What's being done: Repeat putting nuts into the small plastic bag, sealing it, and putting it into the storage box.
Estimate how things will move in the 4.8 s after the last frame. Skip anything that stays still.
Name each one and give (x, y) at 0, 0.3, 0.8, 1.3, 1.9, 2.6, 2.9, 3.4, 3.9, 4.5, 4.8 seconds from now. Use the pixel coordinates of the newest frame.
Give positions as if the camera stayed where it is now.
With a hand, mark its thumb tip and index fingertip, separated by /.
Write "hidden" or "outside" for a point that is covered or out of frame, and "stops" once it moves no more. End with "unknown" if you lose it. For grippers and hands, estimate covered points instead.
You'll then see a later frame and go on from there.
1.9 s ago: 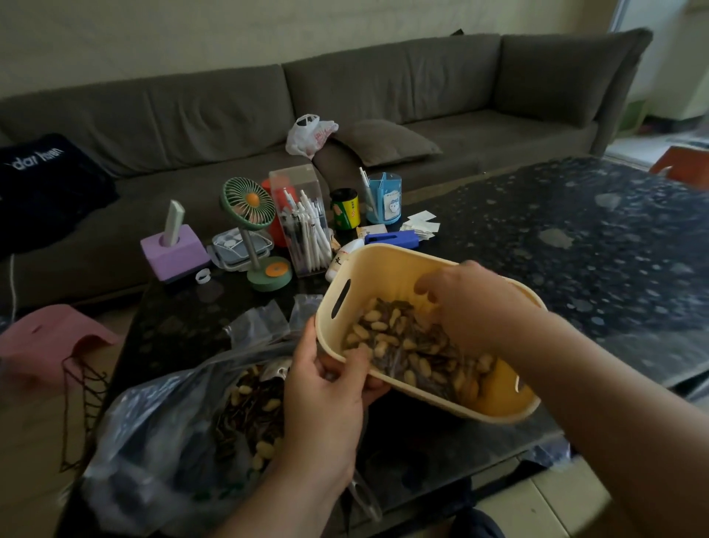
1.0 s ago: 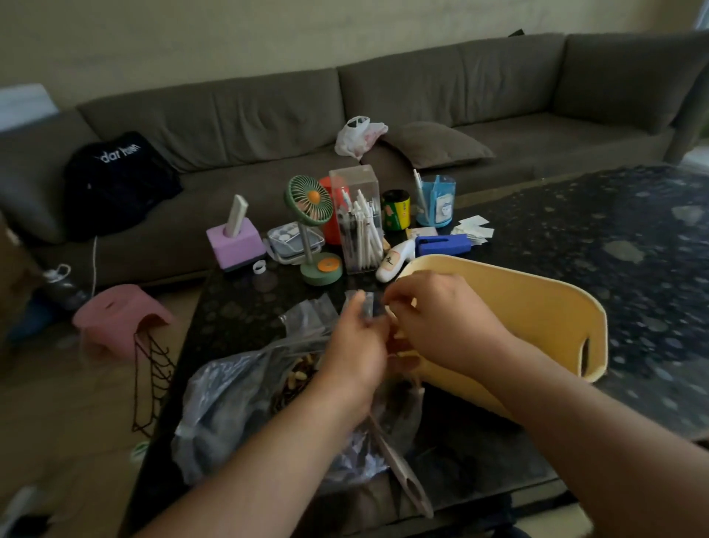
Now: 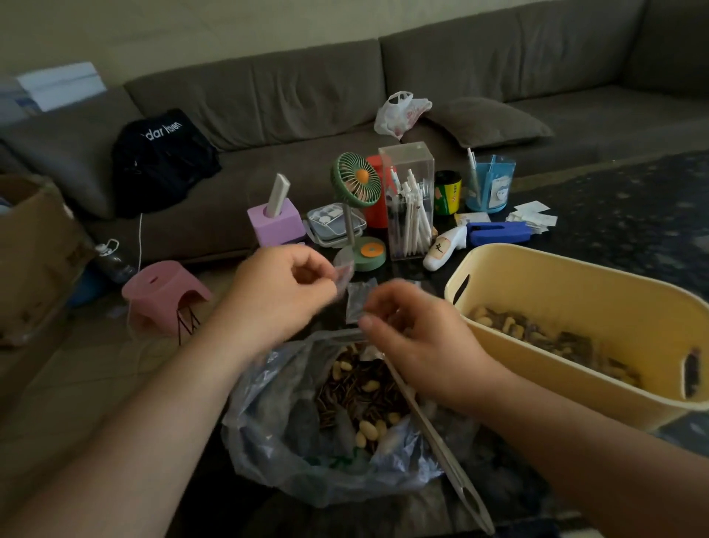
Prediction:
large clear plastic bag of nuts: (338, 416) (338, 416) (338, 416) (338, 416) (338, 416) (338, 416) (338, 416) (341, 402) (346, 396) (367, 420) (345, 407)
long metal spoon: (427, 430) (427, 430) (427, 430) (427, 430) (427, 430) (427, 430) (427, 430) (405, 378) (384, 326) (431, 320) (425, 320)
small clear zip bag: (342, 274) (353, 325) (344, 354) (365, 378) (355, 385) (351, 391) (321, 377) (314, 393) (329, 388) (319, 379) (315, 375)
left hand: (339, 281)/(340, 278) (349, 336)/(358, 333) (371, 361)/(363, 332) (402, 426)/(376, 339) (395, 419)/(382, 350) (364, 388)/(396, 362) (338, 375)/(360, 358) (351, 404)/(328, 382) (354, 383)/(334, 385) (340, 342)/(365, 353) (348, 377)/(320, 355)
right hand: (362, 323)/(360, 316) (334, 331)/(357, 334) (373, 347)/(361, 356) (383, 367)/(374, 347) (370, 358)/(365, 358) (364, 356)/(364, 354) (389, 335)/(369, 339) (411, 381)/(373, 353) (380, 338)/(395, 352) (405, 335)/(397, 350) (403, 330)/(396, 347)

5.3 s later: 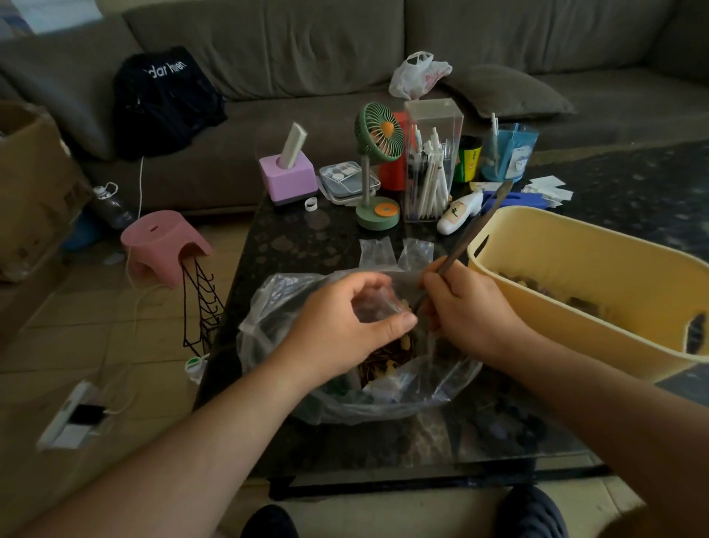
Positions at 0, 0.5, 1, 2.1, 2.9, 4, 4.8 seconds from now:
long metal spoon: (452, 257) (469, 228) (468, 219) (442, 228) (442, 229) (436, 253) (444, 289)
small clear zip bag: (377, 305) (346, 315) (359, 314) (363, 308) (366, 308) (367, 305) (357, 296)
left hand: (415, 321)/(395, 278) (380, 331)/(361, 286) (392, 334)/(372, 285) (400, 331)/(378, 288) (394, 327)/(376, 289) (399, 309)/(369, 279) (389, 298)/(355, 275)
right hand: (428, 269)/(420, 286) (437, 243)/(426, 260) (431, 242)/(423, 262) (413, 253)/(412, 267) (417, 249)/(410, 258) (404, 271)/(395, 272) (412, 278)/(395, 268)

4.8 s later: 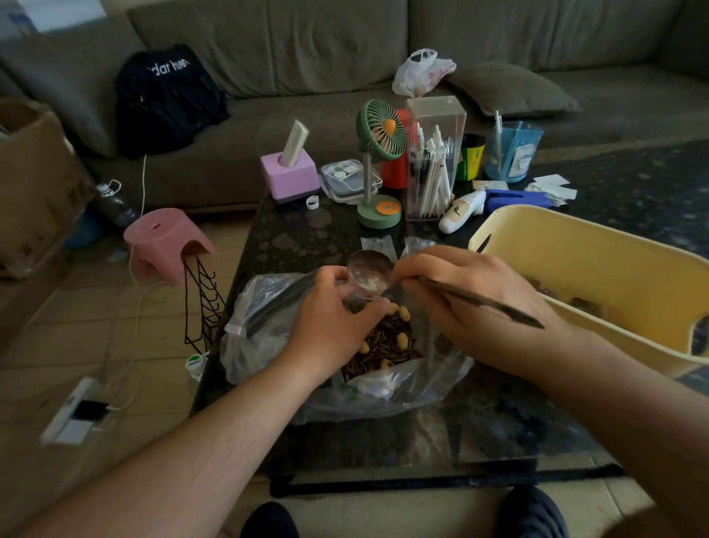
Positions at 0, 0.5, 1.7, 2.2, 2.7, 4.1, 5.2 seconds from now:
long metal spoon: (443, 288) (429, 308) (459, 238) (442, 271) (429, 374) stops
small clear zip bag: (357, 295) (336, 280) (350, 305) (343, 298) (335, 287) (390, 276) (390, 301)
left hand: (389, 297)/(355, 274) (359, 290)/(337, 259) (376, 323)/(350, 270) (369, 309)/(342, 270) (322, 278)/(346, 271) (393, 308)/(394, 291) (381, 286)/(391, 289)
right hand: (411, 277)/(395, 267) (415, 311)/(393, 290) (428, 251)/(422, 270) (410, 267)/(397, 259) (420, 352)/(389, 334) (400, 288)/(389, 295) (395, 294)/(385, 285)

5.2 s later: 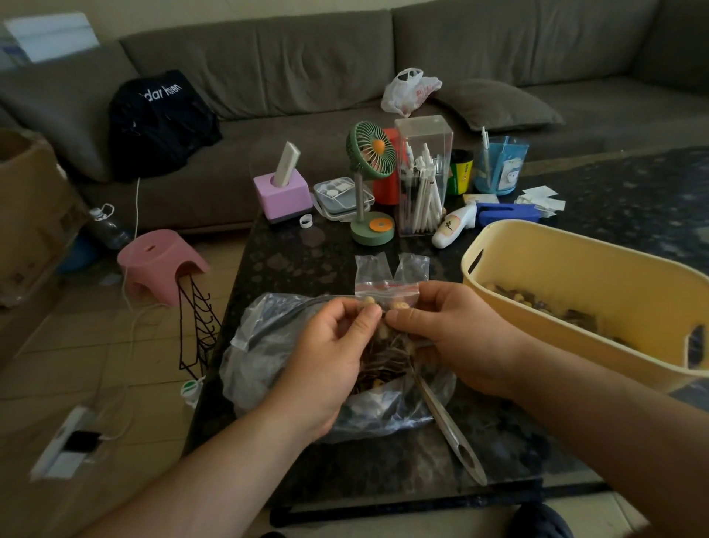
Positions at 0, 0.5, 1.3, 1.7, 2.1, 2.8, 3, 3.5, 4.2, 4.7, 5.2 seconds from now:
small clear zip bag: (385, 322) (380, 328) (379, 325) (380, 324) (381, 325) (382, 326) (383, 326) (384, 326) (382, 325) (384, 328) (376, 293)
left hand: (376, 307)/(386, 310) (356, 298)/(369, 301) (348, 293)/(364, 298) (349, 293)/(365, 297) (350, 294)/(367, 295) (355, 295)/(373, 295) (359, 297)/(377, 298) (367, 300)/(379, 299) (366, 297)/(373, 300) (354, 288)/(368, 297) (357, 287)/(362, 283)
right hand: (390, 314)/(380, 306) (393, 296)/(385, 307) (399, 288)/(392, 299) (394, 287)/(391, 300) (391, 289)/(382, 299) (387, 297)/(380, 300) (385, 298)/(383, 301) (387, 297)/(382, 304) (387, 296)/(389, 301) (391, 288)/(398, 302) (407, 270)/(399, 288)

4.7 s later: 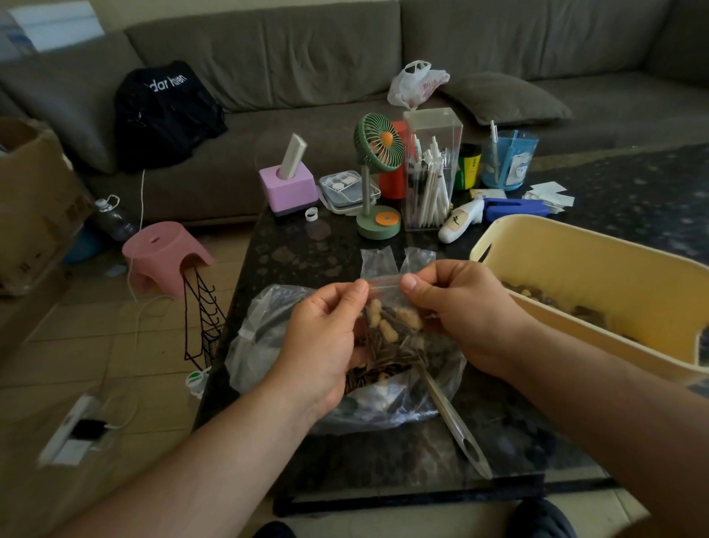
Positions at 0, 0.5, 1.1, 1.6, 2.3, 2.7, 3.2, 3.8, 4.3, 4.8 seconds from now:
yellow plastic storage box: (596, 300) (596, 300) (596, 300) (596, 300) (596, 300) (567, 318) (554, 318) (574, 308) (585, 313) (601, 298)
large clear plastic bag of nuts: (357, 384) (357, 384) (357, 384) (357, 384) (357, 384) (357, 384) (357, 384) (357, 384) (357, 384) (338, 370)
small clear zip bag: (392, 322) (384, 286) (389, 326) (387, 314) (440, 247) (603, 200) (585, 329) hidden hidden hidden
left hand: (362, 281)/(376, 290) (366, 279)/(370, 276) (371, 292)/(372, 283) (376, 287)/(378, 278) (436, 258)/(437, 227) (505, 226)/(492, 207) (483, 235)/(486, 218) (613, 300)/(594, 307) (617, 309)/(586, 339) (344, 326)/(364, 320)
right hand: (400, 281)/(407, 295) (416, 264)/(407, 282) (386, 296)/(377, 306) (401, 273)/(383, 286) (451, 240)/(438, 230) (611, 200)/(616, 173) (598, 327)/(564, 316) (610, 353)/(585, 349) (608, 341)/(590, 340) (413, 338)/(416, 346)

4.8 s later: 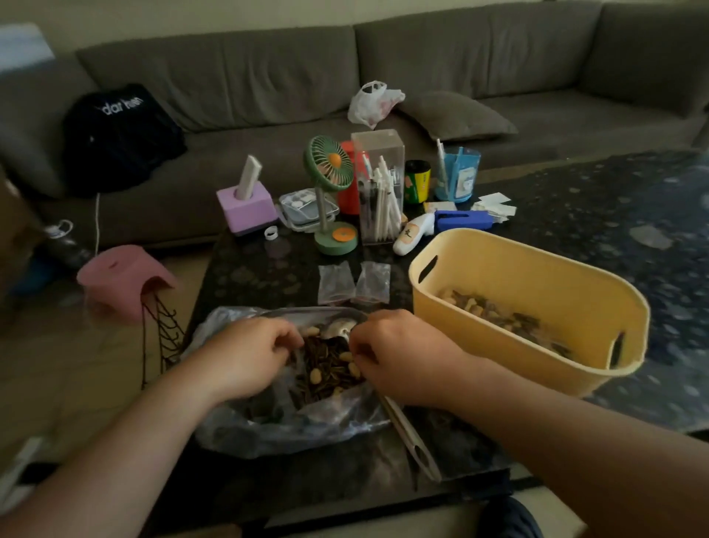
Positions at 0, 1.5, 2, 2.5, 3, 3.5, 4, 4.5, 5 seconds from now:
large clear plastic bag of nuts: (294, 388) (295, 380) (259, 401) (259, 401) (259, 401) (259, 401) (259, 401) (272, 376) (280, 377)
long metal spoon: (390, 408) (390, 408) (390, 408) (390, 408) (390, 408) (390, 408) (390, 408) (376, 365) (364, 327)
small clear zip bag: (372, 283) (365, 278) (313, 277) (326, 313) (329, 319) (333, 329) (316, 324) (320, 417) (323, 421)
left hand: (293, 344)/(313, 337) (313, 339)/(324, 314) (327, 300)/(315, 274) (314, 309)/(323, 317) (371, 357)/(339, 277) (371, 356)/(344, 298) (338, 343)/(331, 311) (330, 442)/(329, 403) (334, 434)/(324, 425)
right hand: (357, 351)/(360, 359) (370, 303)/(366, 293) (325, 282)/(317, 277) (348, 308)/(336, 300) (334, 320)/(322, 320) (342, 317)/(342, 323) (345, 294)/(343, 313) (390, 384)/(365, 373) (367, 324)/(359, 320)

